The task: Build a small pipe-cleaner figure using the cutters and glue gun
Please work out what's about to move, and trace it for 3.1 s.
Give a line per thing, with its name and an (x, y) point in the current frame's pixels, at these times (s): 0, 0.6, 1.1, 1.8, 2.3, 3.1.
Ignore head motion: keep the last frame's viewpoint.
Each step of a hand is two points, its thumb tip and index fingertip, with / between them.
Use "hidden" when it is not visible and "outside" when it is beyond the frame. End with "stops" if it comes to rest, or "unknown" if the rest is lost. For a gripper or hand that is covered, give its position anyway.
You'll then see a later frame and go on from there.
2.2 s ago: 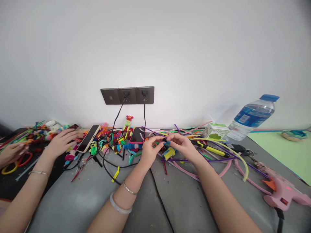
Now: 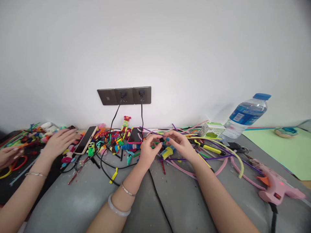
left hand: (160, 143)/(162, 138) (162, 144)/(166, 140) stops
right hand: (167, 138)/(164, 137) (164, 144)/(163, 143) (164, 143)/(162, 144) (166, 142)/(163, 145) (166, 142)/(167, 150) (166, 141)/(168, 148)

